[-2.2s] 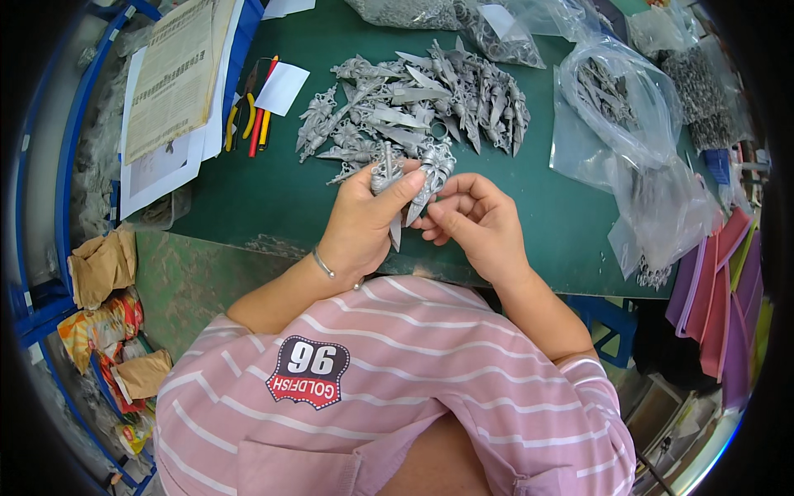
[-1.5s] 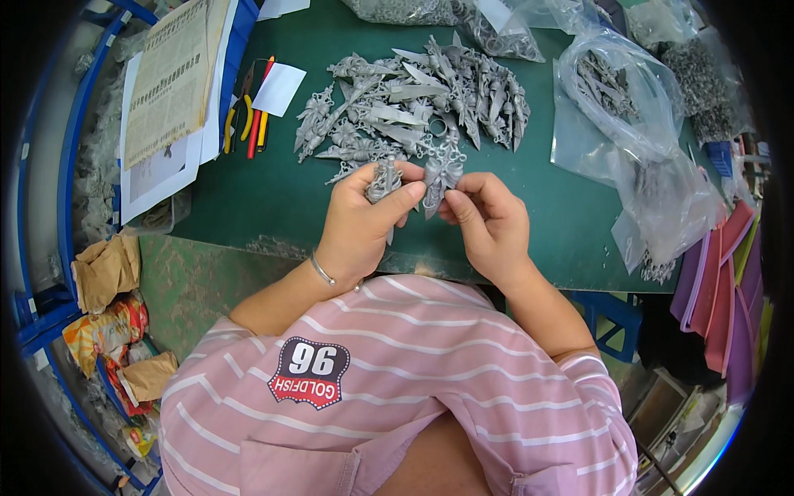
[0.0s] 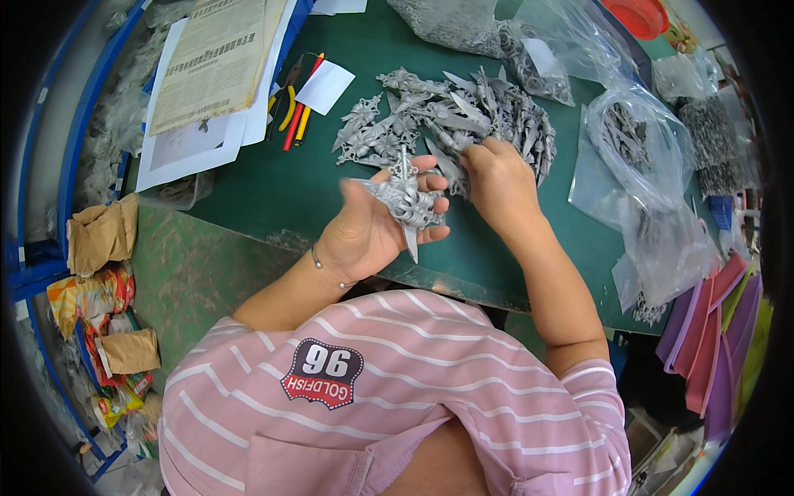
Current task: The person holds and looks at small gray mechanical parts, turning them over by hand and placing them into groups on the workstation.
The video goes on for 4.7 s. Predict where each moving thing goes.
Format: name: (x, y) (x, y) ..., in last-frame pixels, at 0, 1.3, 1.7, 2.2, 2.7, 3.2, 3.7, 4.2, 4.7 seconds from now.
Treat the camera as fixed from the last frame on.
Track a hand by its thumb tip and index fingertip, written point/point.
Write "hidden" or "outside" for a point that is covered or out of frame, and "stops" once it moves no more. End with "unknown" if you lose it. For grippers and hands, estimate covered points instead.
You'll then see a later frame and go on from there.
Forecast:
bunch of gray dagger-shaped parts: (402, 200) (440, 212) (439, 219) (414, 207) (419, 203) (428, 209) stops
gray dagger-shaped part: hidden (485, 218) (697, 310) hidden hidden hidden hidden hidden hidden
gray dagger-shaped part: hidden hidden (460, 201) (460, 201) (489, 196) (479, 226) (491, 247) (475, 231) (475, 227)
left hand: (352, 158)/(431, 163) (472, 230)/(471, 206) (460, 207)/(461, 197) (433, 183)/(430, 180) (444, 189)/(442, 188) (465, 226)/(463, 210) (463, 220)/(461, 209) (461, 204)/(464, 186) (454, 200)/(456, 190)
right hand: (471, 162)/(473, 161) (472, 252)/(481, 230) (690, 311)/(689, 312) (506, 210)/(497, 191) (503, 209)/(502, 201) (487, 240)/(486, 229) (496, 245)/(497, 235) (496, 242)/(479, 241) (476, 262)/(508, 227)

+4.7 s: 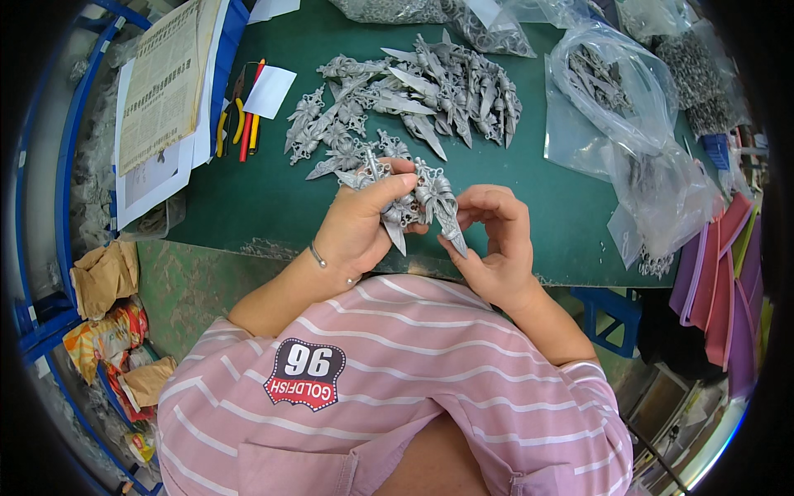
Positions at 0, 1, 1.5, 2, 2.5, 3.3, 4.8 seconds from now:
bunch of gray dagger-shaped parts: (387, 196) (418, 192) (628, 94) hidden hidden hidden hidden
pile of gray dagger-shaped parts: (406, 99) (406, 99) (406, 99) (409, 90) (424, 92) stops
gray dagger-shaped part: hidden hidden hidden hidden (493, 151) (481, 194) (432, 174)
left hand: (408, 177)/(410, 167) (392, 148)/(448, 160) (382, 160)/(387, 124) (378, 158)/(347, 123) (455, 182)/(445, 143) (460, 203)/(464, 181) (370, 124)/(442, 137)
right hand: (445, 239)/(470, 197) (424, 232)/(428, 178) (656, 99)/(641, 83) (459, 116)/(463, 101) (503, 162)/(496, 146) (476, 201)/(476, 182) (488, 204)/(486, 184)

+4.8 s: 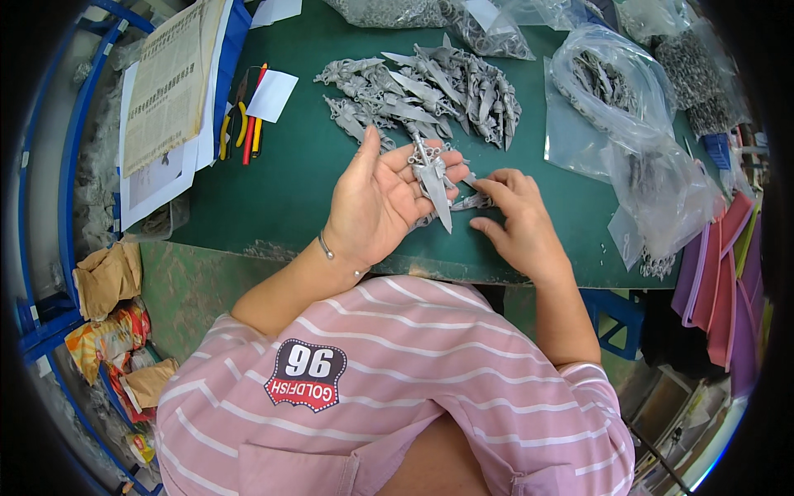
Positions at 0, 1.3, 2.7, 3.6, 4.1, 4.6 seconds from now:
gray dagger-shaped part: (431, 176) (395, 195) (397, 199) (395, 198) (382, 187) (384, 188)
gray dagger-shaped part: (471, 198) (446, 168) (456, 166) (418, 185) (407, 176) (416, 174)
gray dagger-shaped part: hidden hidden hidden (447, 166) (437, 179) (462, 196)
left hand: (369, 127)/(440, 139) (417, 158)/(428, 158) (404, 151)/(427, 147) (427, 178)/(425, 156) (426, 180)/(419, 151) (437, 201)/(430, 156)
right hand: (487, 206)/(485, 185) (467, 196)/(474, 172) (493, 180)/(473, 174) (456, 180)/(457, 154) (449, 209)/(450, 193) (462, 202)/(469, 193)

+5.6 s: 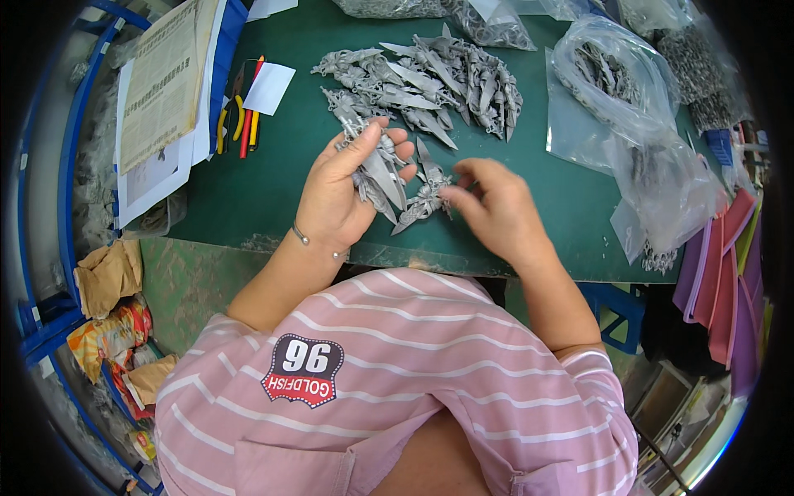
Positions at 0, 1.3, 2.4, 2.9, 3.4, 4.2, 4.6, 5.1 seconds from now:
bunch of gray dagger-shaped parts: (376, 167) (394, 181) (401, 185) (401, 184) (353, 164) (396, 171) stops
gray dagger-shaped part: (433, 176) (450, 169) (446, 187) (452, 155) hidden hidden hidden hidden
gray dagger-shaped part: (418, 208) (418, 208) (418, 208) (418, 208) (440, 178) (454, 187) (460, 189) (469, 190)
left hand: (362, 126)/(384, 124) (421, 177)/(415, 156) (420, 176)/(424, 153) (377, 134)/(422, 143) (371, 153)/(370, 133) (432, 194)/(420, 159) (429, 196)/(418, 156) (434, 196)/(424, 161)
right hand: (450, 192)/(462, 174) (457, 188)/(452, 178) (462, 194)/(461, 168) (487, 181)/(495, 170) (444, 197)/(452, 166) (451, 196)/(461, 176) (460, 195)/(470, 177) (466, 194)/(479, 169)

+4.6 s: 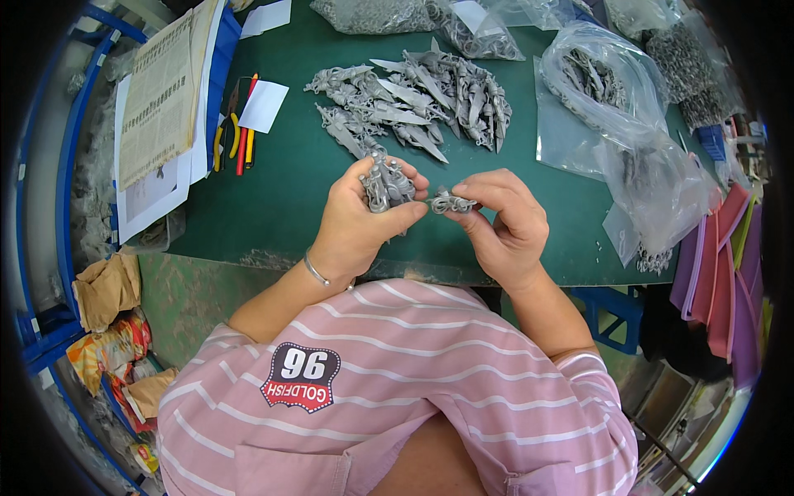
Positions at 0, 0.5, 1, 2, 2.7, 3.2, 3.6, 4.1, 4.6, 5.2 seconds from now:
pile of gray dagger-shaped parts: (412, 99) (412, 99) (412, 99) (412, 99) (412, 99) (412, 99) (412, 99) (397, 103) (440, 108) (444, 102)
bunch of gray dagger-shaped parts: (387, 185) (388, 189) (394, 200) (396, 202) (388, 196) (434, 189) (585, 109) hidden hidden hidden
gray dagger-shaped part: (450, 203) (459, 204) (443, 197) (444, 200) (477, 200) hidden hidden hidden hidden hidden
left hand: (421, 210)/(409, 172) (426, 210)/(415, 177) (422, 208)/(417, 184) (423, 213)/(418, 185) (416, 201)/(409, 178) (418, 165)/(444, 163) (415, 174)/(437, 154) (364, 116)/(335, 75) (442, 163)/(429, 112) (359, 118)/(444, 132)
right hand: (451, 208)/(460, 192) (456, 207)/(468, 183) (468, 179)/(452, 167) (463, 187)/(457, 178) (484, 212)/(452, 150) (415, 216)/(438, 141) (596, 90)/(590, 78) (451, 112)/(453, 85) (513, 123)/(513, 110) (465, 175)/(470, 139)

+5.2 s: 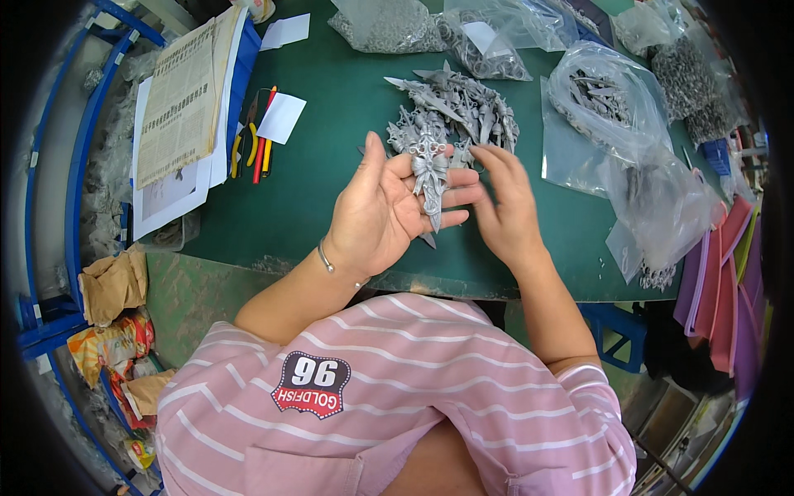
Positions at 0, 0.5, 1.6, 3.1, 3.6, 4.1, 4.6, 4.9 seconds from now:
gray dagger-shaped part: (429, 174) (448, 214) (414, 180) (415, 191) (416, 205) (415, 207) stops
gray dagger-shaped part: hidden hidden (466, 192) (461, 188) (465, 213) (465, 209) (448, 197) (452, 194)
left hand: (373, 135)/(452, 150) (461, 230)/(469, 176) (355, 138)/(436, 143) (448, 205)/(443, 185) (446, 217)/(455, 194) (448, 216)/(453, 192) (430, 182)/(436, 184) (432, 182)/(431, 181)
right hand: (472, 192)/(477, 157) (480, 213)/(472, 187) (481, 199)/(478, 182) (461, 213)/(465, 197) (471, 220)/(479, 205) (470, 216)/(478, 195) (484, 199)/(458, 204) (465, 213)/(444, 226)

